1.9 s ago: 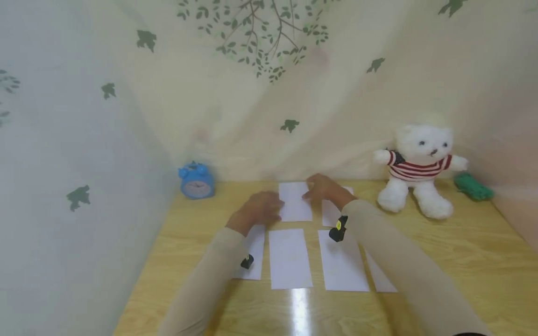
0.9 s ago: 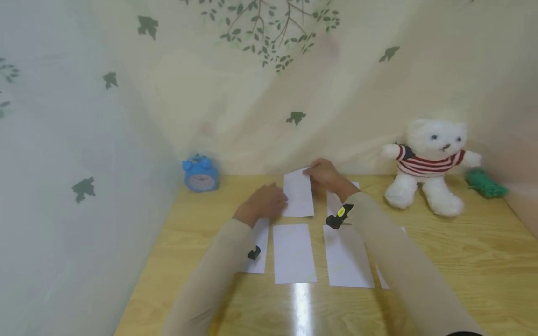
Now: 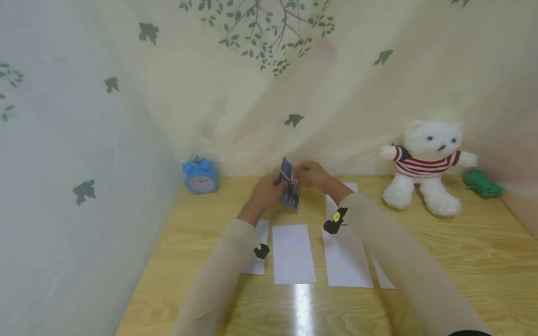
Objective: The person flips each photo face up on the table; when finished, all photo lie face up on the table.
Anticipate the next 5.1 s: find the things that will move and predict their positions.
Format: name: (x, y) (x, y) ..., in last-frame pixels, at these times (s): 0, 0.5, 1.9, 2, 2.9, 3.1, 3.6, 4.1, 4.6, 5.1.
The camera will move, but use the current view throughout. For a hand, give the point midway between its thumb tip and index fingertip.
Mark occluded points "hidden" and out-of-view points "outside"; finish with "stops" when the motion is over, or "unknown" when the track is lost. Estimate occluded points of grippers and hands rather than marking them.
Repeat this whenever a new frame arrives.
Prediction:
group photo outside a building: (289, 185) (287, 195) stops
sunset photo: (338, 203) (338, 203) (332, 198) (332, 197) (329, 191) (329, 189) (337, 194) (333, 198) stops
left hand: (285, 183) (277, 196) (317, 208) (317, 208) (330, 192) (333, 191) (330, 192) (317, 201) (296, 199) (260, 215)
right hand: (295, 173) (292, 195) (340, 192) (340, 189) (340, 169) (339, 166) (337, 170) (325, 192) (318, 190) (276, 229)

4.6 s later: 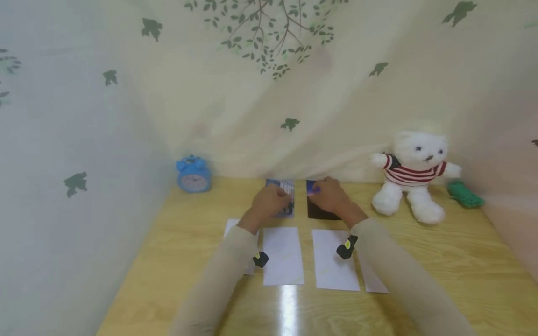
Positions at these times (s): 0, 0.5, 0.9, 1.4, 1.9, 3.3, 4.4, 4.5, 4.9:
left hand: (290, 201) (253, 216) (235, 236) (233, 242) (235, 242) (228, 222) (270, 249) (275, 253) (277, 257)
right hand: (311, 193) (269, 230) (270, 228) (259, 238) (255, 232) (249, 219) (301, 236) stops

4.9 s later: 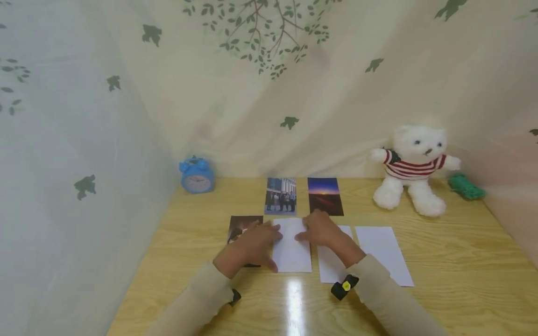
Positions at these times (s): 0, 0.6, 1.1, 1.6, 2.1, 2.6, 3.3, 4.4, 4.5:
left hand: (280, 253) (281, 253) (281, 253) (287, 247) (284, 229) (270, 241) (276, 240) (325, 260) (326, 260)
right hand: (304, 235) (305, 232) (303, 234) (299, 216) (291, 206) (287, 234) (299, 230) (345, 229) (344, 226)

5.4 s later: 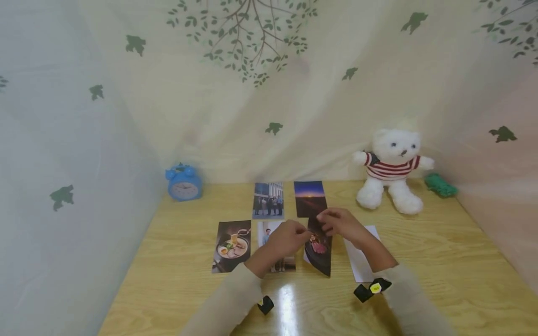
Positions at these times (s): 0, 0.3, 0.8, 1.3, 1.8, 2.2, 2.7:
pink-toned photo: (361, 257) (361, 257) (361, 257) (361, 257) (366, 248) (366, 248) (370, 245)
left hand: (306, 238) (304, 246) (312, 253) (361, 266) (360, 267) (366, 256) (369, 235)
right hand: (319, 218) (314, 235) (335, 224) (371, 231) (370, 230) (366, 220) (365, 212)

